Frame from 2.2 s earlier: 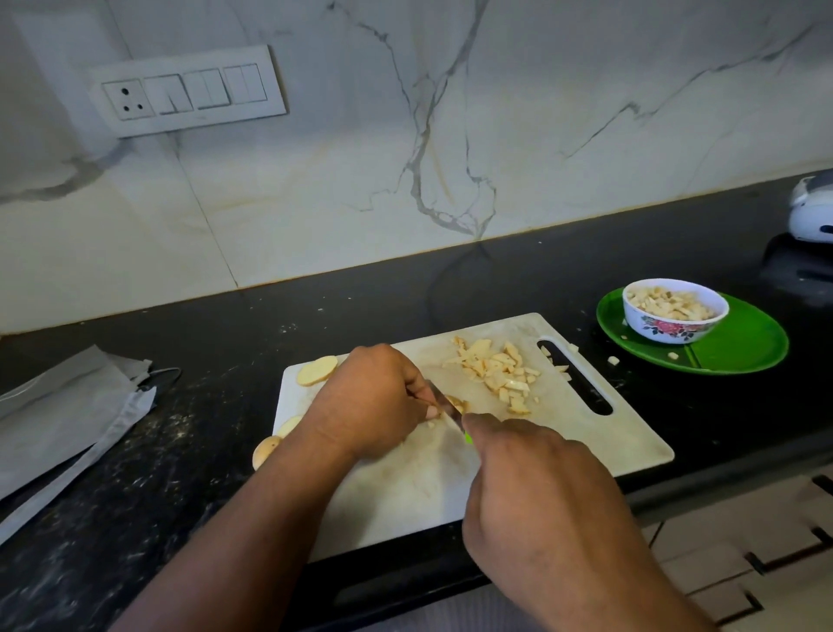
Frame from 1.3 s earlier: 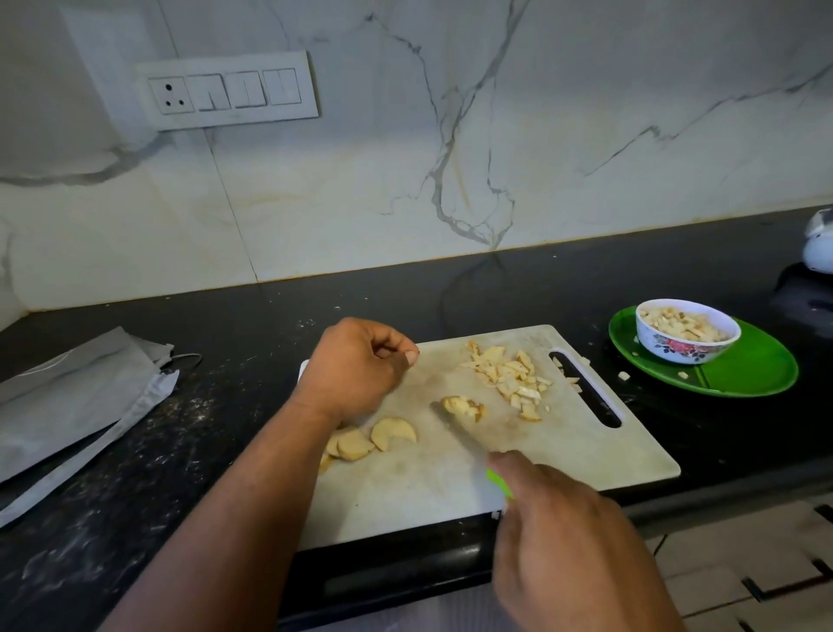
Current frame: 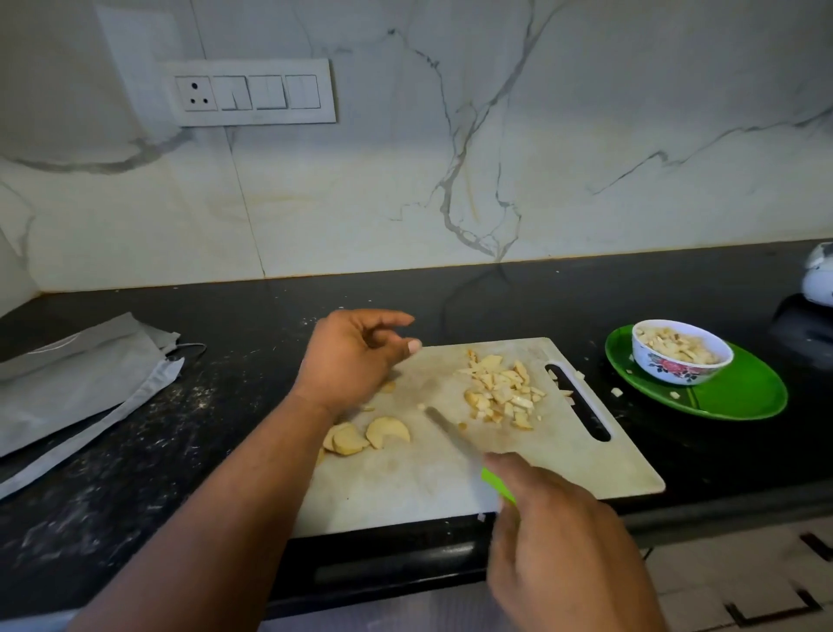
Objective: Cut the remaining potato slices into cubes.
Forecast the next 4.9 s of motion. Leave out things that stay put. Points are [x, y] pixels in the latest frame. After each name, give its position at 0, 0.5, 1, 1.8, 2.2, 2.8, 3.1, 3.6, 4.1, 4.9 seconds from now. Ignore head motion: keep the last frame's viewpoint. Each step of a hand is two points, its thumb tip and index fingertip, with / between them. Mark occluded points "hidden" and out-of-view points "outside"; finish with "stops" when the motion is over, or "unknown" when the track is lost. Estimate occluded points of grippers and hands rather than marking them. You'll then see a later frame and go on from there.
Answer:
green-handled knife: [479, 465] [494, 437] [497, 428] [495, 416] [463, 393] [452, 391] [478, 426] [471, 428] [466, 431] [436, 414]
oval potato slice: [333, 362] [333, 362] [339, 356] [416, 386] [426, 387] stops
left hand: [415, 342]/[411, 319] [325, 323]/[324, 315] [345, 354]/[342, 353] [420, 396]/[422, 368] [432, 390]/[424, 373] [432, 394]/[421, 376] [431, 392]/[420, 375] [429, 391]/[418, 389] [415, 391]/[411, 390] [411, 388]/[409, 391]
right hand: [489, 490]/[474, 424] [506, 454]/[490, 398] [505, 458]/[488, 406] [507, 439]/[490, 387] [472, 403]/[455, 364] [464, 408]/[447, 370] [473, 441]/[455, 377] [469, 441]/[450, 381] [463, 444]/[446, 378] [445, 447]/[428, 388]

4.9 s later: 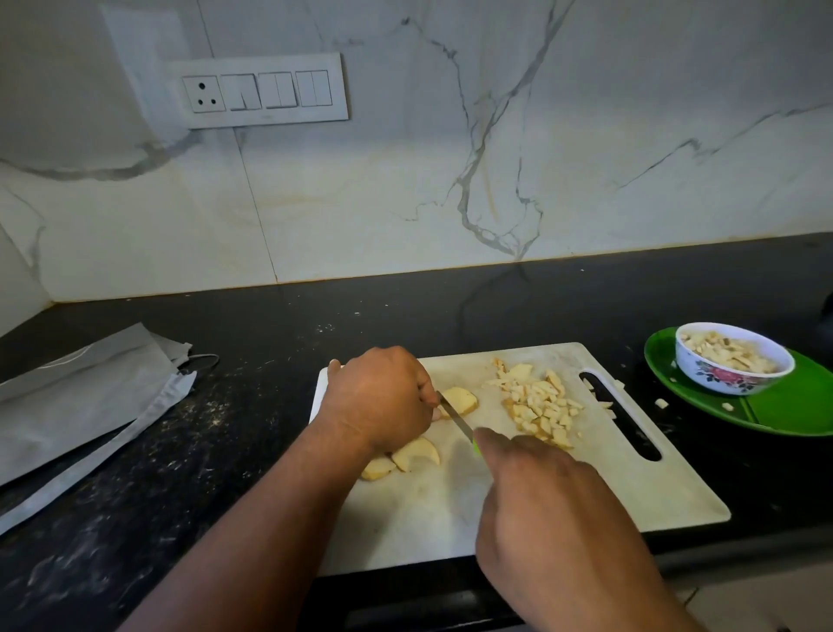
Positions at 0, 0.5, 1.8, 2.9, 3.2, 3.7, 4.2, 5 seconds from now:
green-handled knife: [471, 437] [463, 415] [544, 397] [536, 418] [535, 420] [524, 409] [500, 420] [505, 430]
oval potato slice: [456, 403] [460, 401] [497, 404] [474, 407] [473, 404] [475, 403] stops
left hand: [437, 401]/[435, 406] [436, 405]/[431, 407] [485, 401]/[491, 396] [453, 403]/[456, 383] [491, 419]/[458, 372] [474, 412]/[460, 381] [469, 408]/[463, 406] [470, 416]/[460, 406]
right hand: [482, 475]/[461, 407] [473, 445]/[454, 394] [563, 435]/[551, 384] [555, 456]/[542, 406] [553, 449]/[533, 397] [542, 442]/[516, 389] [513, 456]/[486, 387] [515, 470]/[494, 394]

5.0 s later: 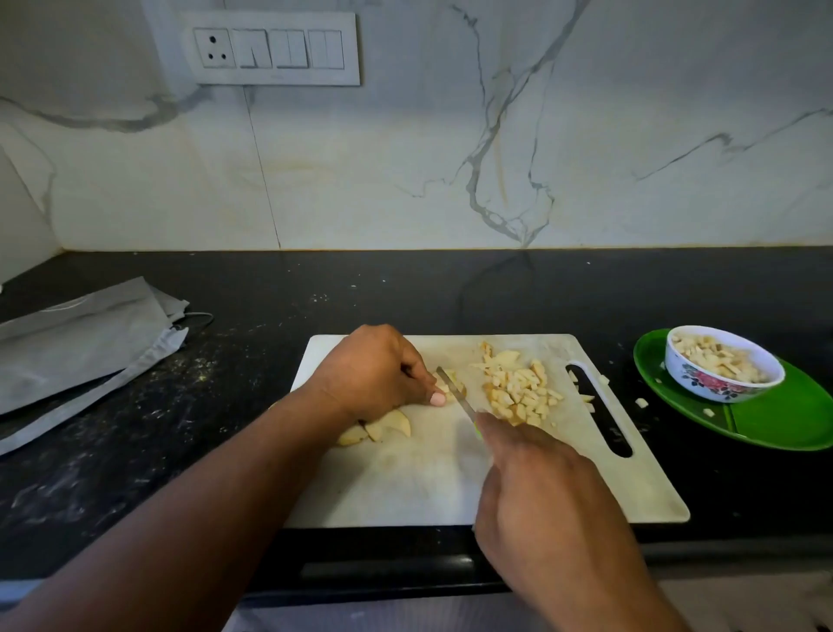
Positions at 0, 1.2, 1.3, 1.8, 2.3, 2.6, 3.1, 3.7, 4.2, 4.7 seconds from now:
green-handled knife: [471, 413] [496, 440] [477, 419] [458, 429] [478, 460] [443, 425] [460, 430] [489, 412] [476, 409] [484, 432]
small potato slice: hidden hidden hidden hidden hidden hidden [378, 350] [383, 350] [432, 385] [435, 385]
left hand: [446, 397]/[438, 387] [431, 390]/[428, 386] [429, 388]/[429, 386] [430, 385]/[432, 382] [431, 379]/[436, 384] [417, 338]/[428, 341] [372, 312]/[378, 313] [397, 355]/[384, 339] [427, 381]/[432, 366] [427, 384]/[425, 379]
right hand: [476, 452]/[465, 377] [507, 524]/[482, 450] [477, 447]/[466, 372] [457, 460]/[455, 382] [487, 491]/[476, 418] [448, 448]/[443, 386] [462, 452]/[462, 387] [496, 445]/[492, 390] [483, 432]/[473, 377] [489, 441]/[468, 370]

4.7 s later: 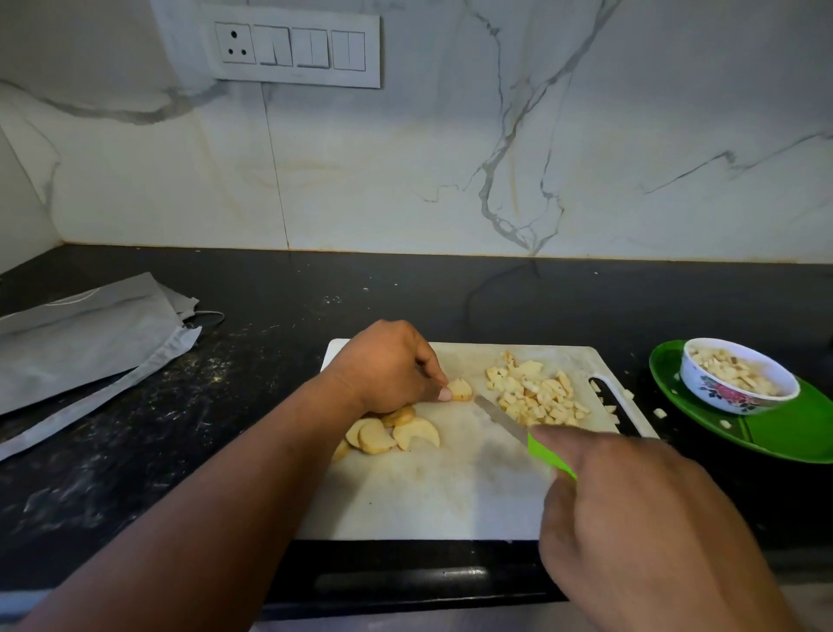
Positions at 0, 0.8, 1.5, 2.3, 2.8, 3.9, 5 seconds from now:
green-handled knife: [527, 439] [500, 424] [513, 432] [482, 418] [548, 412] [523, 426] [511, 417]
small potato slice: [458, 390] [459, 391] [455, 389] [462, 389] [468, 389] [460, 395] [470, 404]
left hand: [449, 388]/[447, 384] [456, 388]/[451, 385] [443, 386]/[446, 381] [439, 384]/[447, 385] [454, 375]/[460, 354] [478, 408]/[457, 376] [475, 410]/[460, 405]
right hand: [534, 448]/[508, 376] [511, 447]/[491, 389] [518, 454]/[497, 383] [485, 435]/[479, 378] [557, 442]/[546, 371] [536, 471]/[524, 421] [526, 439]/[506, 392]

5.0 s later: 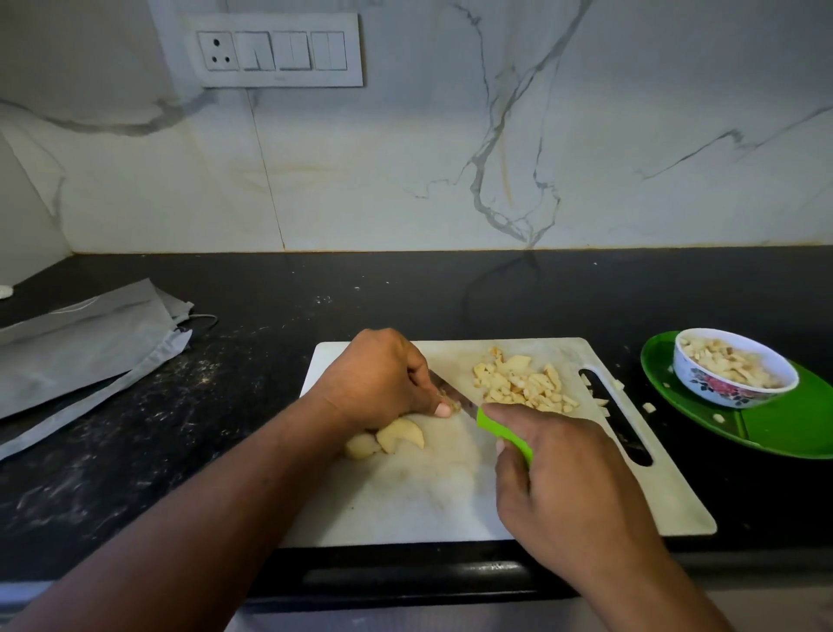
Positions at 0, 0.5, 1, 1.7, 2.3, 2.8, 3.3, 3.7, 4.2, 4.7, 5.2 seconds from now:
green-handled knife: [478, 414] [507, 451] [466, 436] [448, 429] [478, 422] [491, 405] [473, 412] [459, 397] [456, 395] [455, 409] [457, 425]
small potato slice: [446, 401] [438, 399] [430, 396] hidden hidden hidden hidden hidden hidden hidden hidden
round potato slice: hidden hidden hidden [324, 411] [353, 346] [428, 380] [439, 379] [437, 383] [438, 381] [432, 381] [428, 381]
left hand: [452, 407]/[437, 402] [450, 404]/[433, 399] [419, 370]/[428, 355] [315, 441]/[340, 387] [361, 355]/[365, 331] [417, 393]/[429, 365] [442, 381]/[429, 374] [422, 377]/[428, 369] [425, 379]/[421, 374] [425, 379]/[417, 378] [421, 380]/[414, 377]
right hand: [491, 437]/[473, 389] [530, 486]/[501, 439] [477, 470]/[469, 405] [460, 469]/[447, 418] [490, 452]/[478, 401] [503, 430]/[494, 379] [479, 425]/[468, 379] [465, 411]/[456, 370] [461, 414]/[449, 364] [457, 427]/[447, 368] [455, 443]/[448, 375]

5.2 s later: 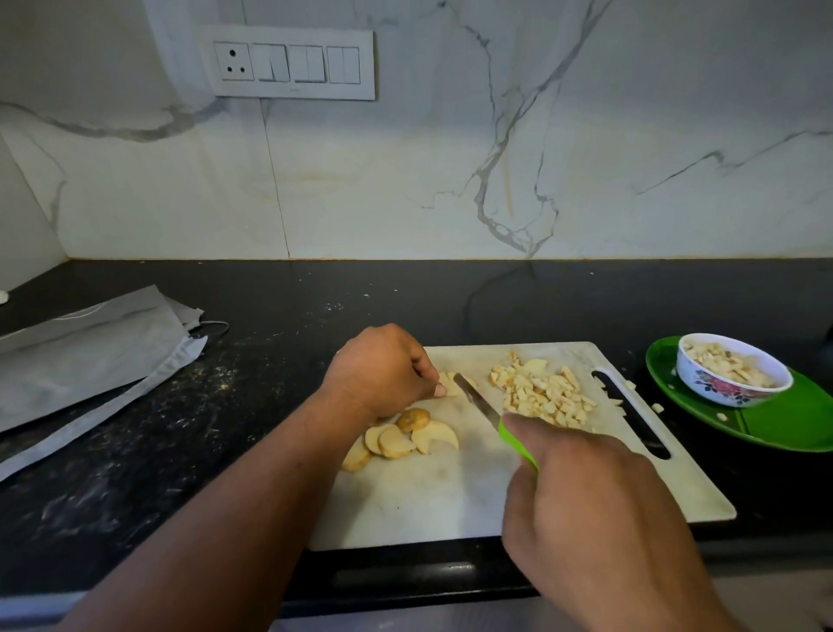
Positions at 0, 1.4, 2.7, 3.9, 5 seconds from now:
green-handled knife: [500, 424] [539, 381] [510, 406] [505, 436] [482, 399]
left hand: [442, 383]/[436, 380] [476, 397]/[490, 382] [461, 391]/[459, 377] [445, 382]/[453, 383] [459, 391]/[454, 382]
right hand: [500, 440]/[486, 376] [552, 421]/[548, 375] [523, 428]/[508, 382] [504, 448]/[491, 388] [485, 416]/[477, 358]

